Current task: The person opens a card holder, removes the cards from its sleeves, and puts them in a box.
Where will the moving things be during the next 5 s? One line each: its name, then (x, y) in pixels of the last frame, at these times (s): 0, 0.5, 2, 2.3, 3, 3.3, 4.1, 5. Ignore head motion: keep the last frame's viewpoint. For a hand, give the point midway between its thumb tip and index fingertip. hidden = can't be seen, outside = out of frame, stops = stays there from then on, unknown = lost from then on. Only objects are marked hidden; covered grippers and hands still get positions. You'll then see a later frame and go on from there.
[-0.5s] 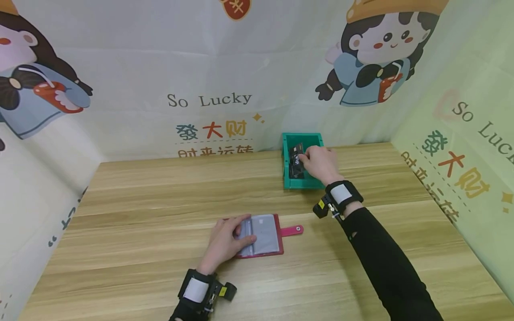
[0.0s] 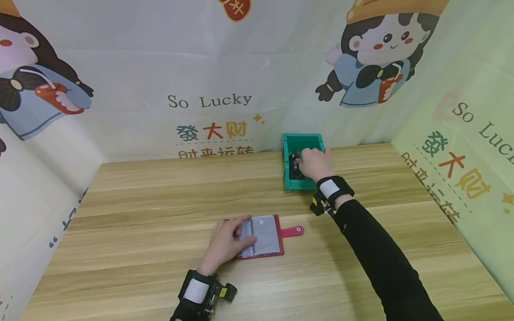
left hand: (248, 223) (248, 223) (248, 224) (247, 224) (248, 223) (248, 224) (244, 220) (237, 219)
right hand: (292, 163) (290, 167) (282, 178) (265, 204) (259, 214) (258, 215) (261, 221) (247, 232)

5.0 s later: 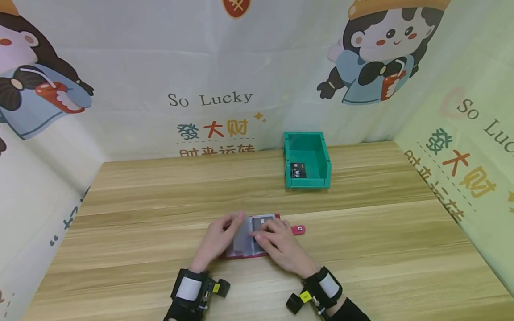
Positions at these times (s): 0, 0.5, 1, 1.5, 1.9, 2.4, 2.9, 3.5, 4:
left hand: (238, 218) (235, 218) (232, 215) (238, 222) (238, 223) (246, 222) stops
right hand: (248, 231) (250, 231) (260, 220) stops

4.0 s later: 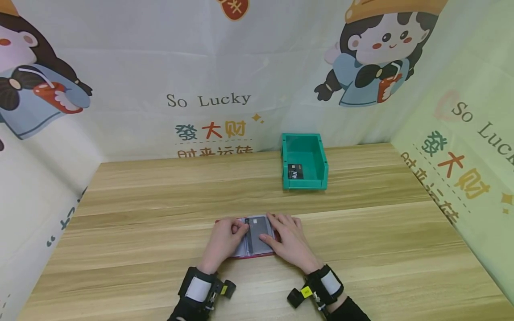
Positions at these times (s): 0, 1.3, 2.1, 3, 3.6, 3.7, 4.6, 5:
black chip card: (258, 235) (243, 230) (260, 234) (278, 203) (298, 167) (300, 164) (295, 164) (294, 169)
left hand: (242, 224) (228, 219) (241, 221) (246, 222) stops
right hand: (257, 220) (256, 222) (261, 226) (277, 201) (295, 167) (297, 163) (292, 164) (289, 168)

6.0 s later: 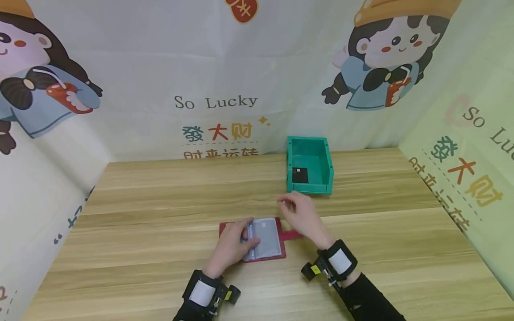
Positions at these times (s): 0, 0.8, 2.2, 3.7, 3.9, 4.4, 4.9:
left hand: (251, 225) (250, 224) (244, 221) (232, 228) (228, 227) (240, 230) (247, 231)
right hand: (271, 199) (261, 218) (257, 230) (255, 229) (255, 228) (259, 224) (258, 224)

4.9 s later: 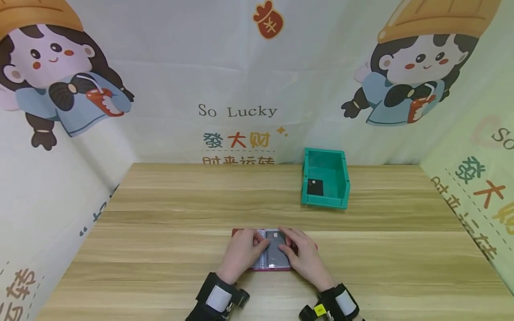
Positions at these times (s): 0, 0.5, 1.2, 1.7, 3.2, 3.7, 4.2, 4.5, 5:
black chip card: (277, 249) (277, 249) (278, 249) (277, 248) (258, 240) (271, 244) (277, 244) (277, 241) (289, 228)
left hand: (260, 238) (261, 238) (261, 237) (260, 237) (242, 230) (254, 234) (260, 233) (261, 234) (263, 238)
right hand: (271, 232) (270, 233) (269, 233) (269, 233) (270, 234) (271, 236) (274, 236) (275, 234) (285, 223)

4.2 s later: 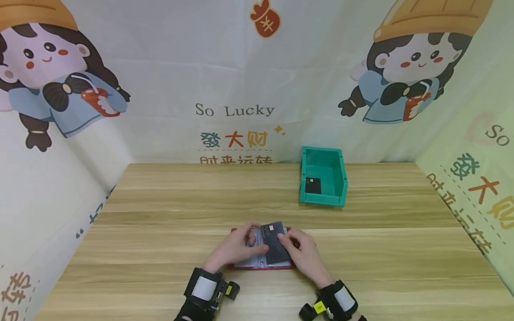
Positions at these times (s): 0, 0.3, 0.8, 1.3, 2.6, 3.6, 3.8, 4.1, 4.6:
black chip card: (275, 243) (276, 240) (287, 227) (302, 196) (315, 178) (313, 184) stops
right hand: (272, 235) (274, 233) (284, 222) (299, 195) (309, 176) (309, 182) stops

